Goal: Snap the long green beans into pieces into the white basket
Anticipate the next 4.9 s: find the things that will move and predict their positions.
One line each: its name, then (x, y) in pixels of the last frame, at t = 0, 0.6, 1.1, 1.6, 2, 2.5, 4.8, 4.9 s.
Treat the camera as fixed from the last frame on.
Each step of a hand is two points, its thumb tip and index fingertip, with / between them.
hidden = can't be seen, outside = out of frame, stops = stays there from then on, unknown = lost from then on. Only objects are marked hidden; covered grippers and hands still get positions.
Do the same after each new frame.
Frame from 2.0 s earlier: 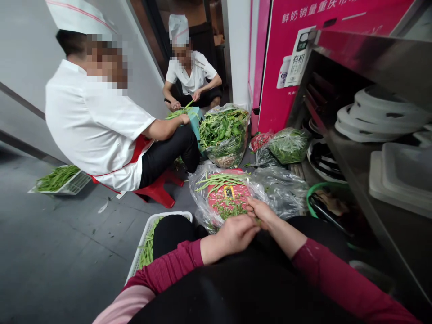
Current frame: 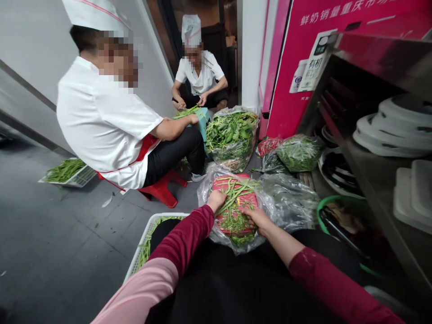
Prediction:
left hand: (225, 195)/(224, 197) (237, 208)/(237, 206) (243, 220)/(250, 213) (235, 185)/(234, 189) (243, 204)/(241, 208) (231, 219)/(229, 222) (239, 184)/(236, 190) (251, 195)/(244, 195)
right hand: (241, 210)/(245, 211) (248, 198)/(250, 200) (243, 203)/(243, 210) (246, 210)/(252, 220) (247, 205)/(252, 212) (245, 211)/(248, 219) (245, 207)/(247, 213) (245, 205)/(249, 212)

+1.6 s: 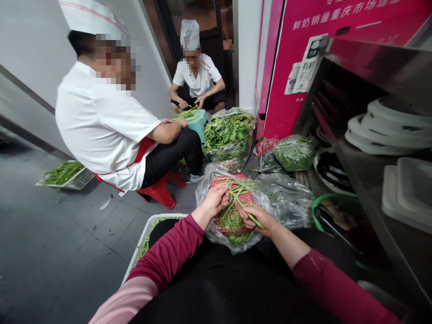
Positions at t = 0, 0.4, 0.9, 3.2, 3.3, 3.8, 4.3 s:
left hand: (230, 184)/(230, 188) (238, 202)/(236, 206) (227, 218)/(225, 220) (235, 183)/(232, 188) (245, 193)/(239, 194) (237, 192)/(236, 198) (251, 210)/(245, 214)

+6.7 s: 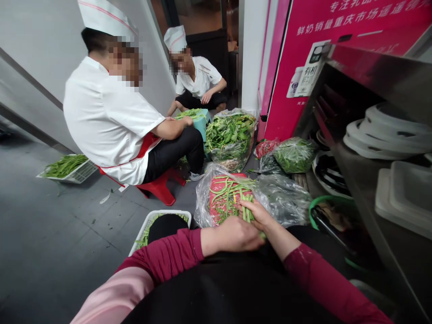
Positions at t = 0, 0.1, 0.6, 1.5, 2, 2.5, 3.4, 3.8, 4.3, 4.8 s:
handful of snapped green beans: (247, 212) (253, 212) (253, 216) (248, 217) (245, 218) (252, 217) (252, 216) (252, 224) (256, 214) (248, 226)
left hand: (256, 237)/(245, 240) (243, 213)/(235, 218) (235, 181)/(235, 190) (225, 207)/(223, 203) (232, 216)/(230, 216) (227, 197)/(230, 201) (243, 203)/(237, 205) (243, 203)/(237, 204) (238, 199)/(235, 204) (233, 221)/(234, 218)
right hand: (240, 202)/(241, 203) (244, 201)/(244, 201) (243, 206)/(246, 211) unknown

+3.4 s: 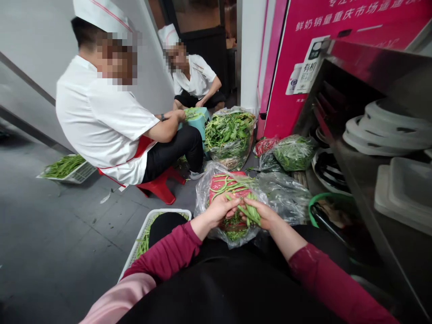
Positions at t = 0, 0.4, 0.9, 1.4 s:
handful of snapped green beans: (251, 213) (252, 222) (255, 212) (247, 223)
left hand: (242, 201)/(236, 203) (242, 200)/(236, 202) (237, 197)/(234, 202) (233, 219)/(234, 216)
right hand: (245, 199)/(245, 204) (241, 214)/(240, 214) (246, 202)/(246, 203) (238, 217)/(239, 217)

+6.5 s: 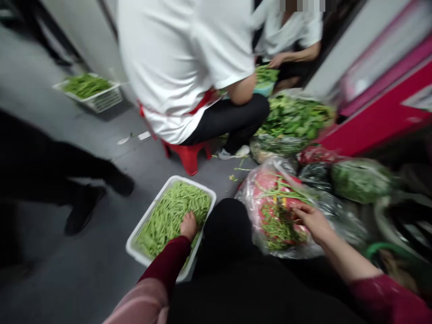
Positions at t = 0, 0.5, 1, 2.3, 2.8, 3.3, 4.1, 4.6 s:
clear plastic bag: (278, 209) (278, 209) (289, 207) (326, 214) (316, 206) (308, 204) stops
long green bean: hidden hidden hidden hidden hidden (413, 230) (382, 198) (346, 203)
left hand: (199, 225)/(194, 212) (239, 200)/(243, 199) (278, 195)/(280, 189) (300, 171)/(301, 170) (286, 194)/(286, 193) (345, 236)/(339, 230) (346, 227)/(342, 231) (338, 199)/(329, 194)
right hand: (293, 209)/(291, 209) (293, 182)/(284, 176) (334, 172)/(324, 172) unknown

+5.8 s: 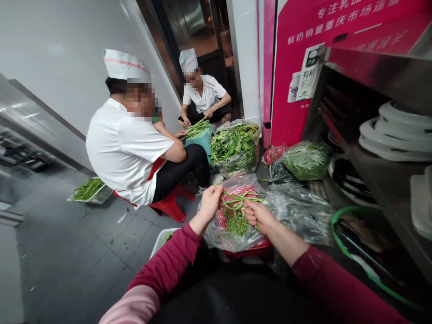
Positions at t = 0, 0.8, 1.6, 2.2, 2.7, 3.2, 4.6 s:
long green bean: (246, 207) (249, 220) (261, 209) (253, 212) (245, 215) (250, 220) (261, 208)
left hand: (225, 186)/(226, 192) (234, 197)/(235, 208) (239, 209)/(239, 209) (226, 210)/(228, 207) (226, 203)/(229, 205) (247, 216)/(247, 216) (234, 221)/(226, 224)
right hand: (243, 198)/(247, 206) (238, 210)/(239, 214) (252, 196)/(254, 199) (244, 201)/(246, 201) (238, 204)/(238, 215) (241, 197)/(242, 209) (246, 201)/(251, 205)

